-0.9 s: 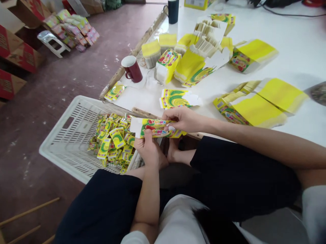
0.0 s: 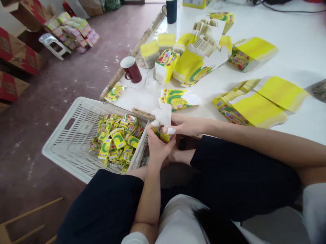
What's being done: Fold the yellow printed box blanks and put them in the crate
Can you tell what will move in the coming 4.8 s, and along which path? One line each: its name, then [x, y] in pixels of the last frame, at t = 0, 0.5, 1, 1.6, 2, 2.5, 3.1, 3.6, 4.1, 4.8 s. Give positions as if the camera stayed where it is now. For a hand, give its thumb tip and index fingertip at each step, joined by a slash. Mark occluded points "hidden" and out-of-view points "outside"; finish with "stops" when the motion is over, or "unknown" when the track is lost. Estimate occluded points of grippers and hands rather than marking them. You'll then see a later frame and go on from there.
yellow printed box blank: [162, 130] [161, 129] [151, 126] hidden hidden hidden hidden hidden hidden hidden
yellow printed box blank: [177, 98] [177, 98] [177, 98] [173, 97] [174, 96] [142, 131] [149, 129] [150, 135] [157, 131] [161, 129]
left hand: [174, 136]/[157, 125] [169, 135]/[157, 124] [160, 130]/[139, 119] [141, 124]/[146, 123] [151, 124]/[155, 124] [132, 128]/[134, 117] [139, 128]/[138, 123] [167, 133]/[149, 121] [170, 136]/[153, 123] [170, 137]/[153, 120]
right hand: [161, 133]/[154, 132] [166, 131]/[153, 130] [168, 132]/[155, 112] [183, 106]/[181, 99] [185, 105]/[185, 95] [159, 133]/[155, 125] [162, 123]/[160, 121] [155, 127]/[144, 112] unknown

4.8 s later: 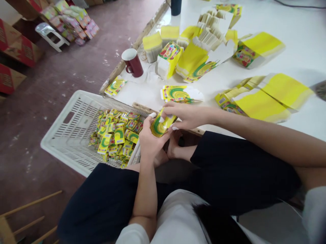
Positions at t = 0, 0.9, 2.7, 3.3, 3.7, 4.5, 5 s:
yellow printed box blank: [180, 92] [162, 106] [160, 126] [158, 127] [165, 123] [121, 152] hidden
yellow printed box blank: hidden hidden [180, 92] [180, 92] [180, 92] [178, 90] [139, 131]
left hand: [171, 132]/[154, 115] [156, 118]/[160, 118] [170, 129]/[151, 117] [167, 128]/[149, 117] [172, 131]/[154, 118] [146, 119]/[152, 120] [137, 129]/[148, 113]
right hand: [170, 128]/[161, 123] [179, 109]/[176, 102] unknown

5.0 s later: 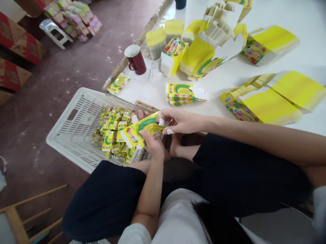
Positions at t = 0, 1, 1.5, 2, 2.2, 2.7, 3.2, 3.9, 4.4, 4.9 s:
yellow printed box blank: [143, 129] [151, 125] [162, 133] [168, 127] [159, 127] [164, 123] hidden hidden hidden hidden
yellow printed box blank: [183, 90] [183, 90] [183, 90] [183, 90] [183, 90] [183, 90] [181, 90] [155, 125] [149, 124] [162, 133]
left hand: [140, 127]/[151, 111] [151, 124]/[149, 117] [178, 133]/[161, 116] [180, 130]/[159, 117] [179, 132]/[166, 119] [174, 131]/[162, 119] [126, 123]/[140, 117] [147, 118]/[153, 111] [143, 125]/[146, 116] [177, 134]/[158, 115]

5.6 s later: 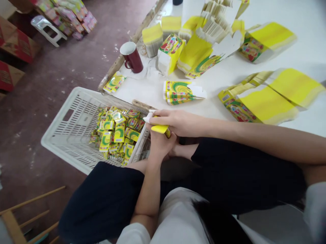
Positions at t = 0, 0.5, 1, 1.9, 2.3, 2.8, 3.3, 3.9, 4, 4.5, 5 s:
yellow printed box blank: [181, 87] [181, 87] [179, 87] [135, 132] [151, 116] [158, 124] [153, 124] [163, 126] stops
left hand: [173, 131]/[157, 114] [174, 137]/[161, 121] [134, 119]/[147, 117] [121, 137]/[142, 111] [140, 122]/[140, 115] [177, 126]/[151, 116] [172, 130]/[160, 117] [168, 135]/[159, 119] [171, 132]/[158, 118] [173, 129]/[157, 118] [176, 128]/[159, 118]
right hand: [164, 124]/[147, 124] [173, 131]/[165, 130] [182, 96]/[193, 90] [159, 142]/[155, 129] [170, 111]/[176, 109] [160, 115]/[155, 106] [163, 129]/[147, 121] [172, 130]/[165, 128] [168, 130]/[160, 124] [172, 127]/[154, 116] [161, 121]/[158, 114]

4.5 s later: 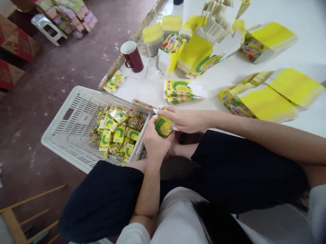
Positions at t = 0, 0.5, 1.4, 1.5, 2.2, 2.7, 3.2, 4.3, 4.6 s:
yellow printed box blank: [181, 87] [181, 87] [163, 116] [153, 119] [148, 126] [144, 128] [141, 130] [157, 124] [165, 128]
left hand: [173, 129]/[157, 117] [176, 127]/[159, 117] [138, 120]/[147, 110] [129, 124]/[142, 117] [141, 128]/[140, 114] [128, 127]/[142, 110] [129, 130]/[147, 113] [173, 126]/[157, 116] [176, 130]/[157, 113]
right hand: [171, 127]/[154, 115] [161, 120]/[158, 114] [174, 117]/[173, 113] [171, 117]/[170, 114] [168, 126]/[169, 121] [162, 141]/[162, 129] [158, 143]/[158, 129] [157, 119]/[149, 102] unknown

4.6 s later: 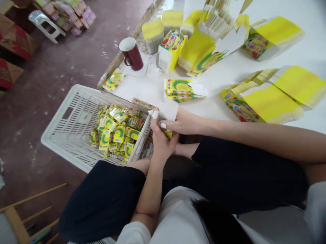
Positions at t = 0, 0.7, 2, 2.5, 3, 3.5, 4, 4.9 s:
yellow printed box blank: [166, 127] [159, 122] [113, 132] stops
yellow printed box blank: [182, 86] [182, 86] [178, 85] [151, 125] [141, 128] [132, 137] [145, 117] [153, 134]
left hand: [177, 130]/[158, 113] [168, 128]/[154, 116] [155, 117]/[159, 116] [134, 127]/[141, 111] [141, 126]/[142, 114] [124, 130]/[141, 127] [138, 122]/[133, 117] [175, 131]/[157, 120]

